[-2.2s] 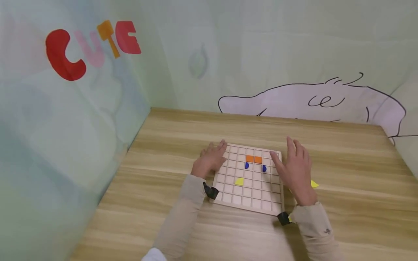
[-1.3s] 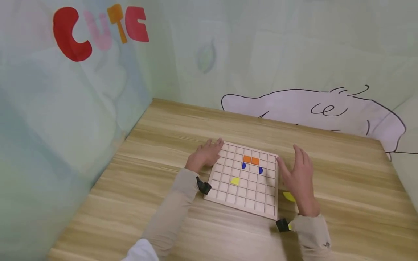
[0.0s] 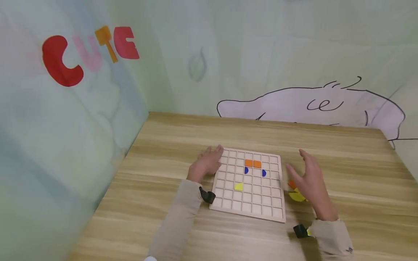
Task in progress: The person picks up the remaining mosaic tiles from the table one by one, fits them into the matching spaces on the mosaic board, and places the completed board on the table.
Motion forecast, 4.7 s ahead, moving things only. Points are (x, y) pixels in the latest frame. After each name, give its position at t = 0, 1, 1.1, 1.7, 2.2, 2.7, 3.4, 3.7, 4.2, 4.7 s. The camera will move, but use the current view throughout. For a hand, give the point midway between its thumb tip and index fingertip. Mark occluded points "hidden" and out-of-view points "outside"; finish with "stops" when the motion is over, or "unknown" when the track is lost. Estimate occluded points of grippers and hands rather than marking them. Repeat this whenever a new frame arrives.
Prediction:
right hand: (284, 156) (286, 168) (286, 169) (288, 175) (291, 183) (291, 190) (292, 195) (292, 196) (292, 195) (291, 186)

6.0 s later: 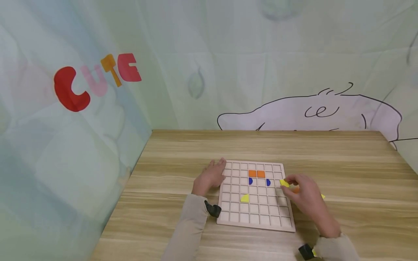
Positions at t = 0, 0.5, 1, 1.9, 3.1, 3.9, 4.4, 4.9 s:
yellow quarter-circle tile: (284, 183) (276, 185) (269, 188) (262, 191) (256, 197) (254, 197) stops
right hand: (274, 183) (266, 184) (259, 187) (252, 190) (245, 197) stops

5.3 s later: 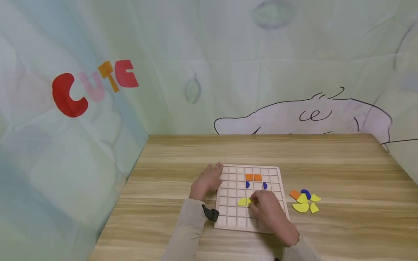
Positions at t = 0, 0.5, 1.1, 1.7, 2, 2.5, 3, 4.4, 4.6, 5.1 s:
right hand: (241, 202) (242, 201) (241, 202) (241, 203) (241, 202) (241, 201) (242, 201) (264, 198) (270, 198) (287, 198)

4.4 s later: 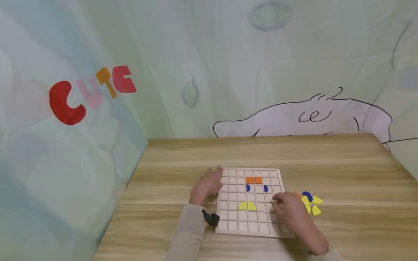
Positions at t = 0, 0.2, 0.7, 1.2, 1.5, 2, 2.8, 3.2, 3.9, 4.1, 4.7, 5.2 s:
yellow quarter-circle tile: (316, 211) (316, 211) (316, 211) (316, 211) (316, 211) (316, 211) (315, 211) (316, 210) (315, 211) (316, 211) (311, 205) (301, 200)
right hand: (264, 201) (271, 201) (287, 201) (300, 202) (304, 205) (302, 209) (303, 209) (304, 209) (305, 210) (304, 211) (301, 205) (290, 200)

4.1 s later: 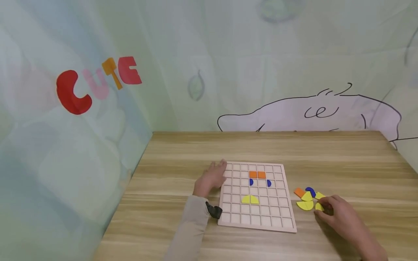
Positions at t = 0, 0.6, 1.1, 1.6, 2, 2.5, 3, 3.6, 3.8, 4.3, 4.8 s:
yellow quarter-circle tile: (319, 207) (315, 201) (305, 196) (298, 194) (292, 193) (282, 194) (275, 195) (268, 196) (265, 196) (254, 201) (248, 205)
right hand: (307, 207) (304, 201) (294, 195) (287, 194) (281, 192) (272, 193) (265, 194) (257, 195) (254, 196) (244, 202) (239, 205)

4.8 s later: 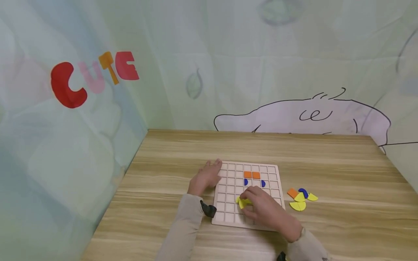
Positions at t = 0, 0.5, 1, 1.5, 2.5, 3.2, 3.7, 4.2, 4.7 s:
right hand: (233, 204) (230, 206) (229, 206) (230, 207) (232, 203) (231, 204) (232, 201) (237, 197) (246, 195)

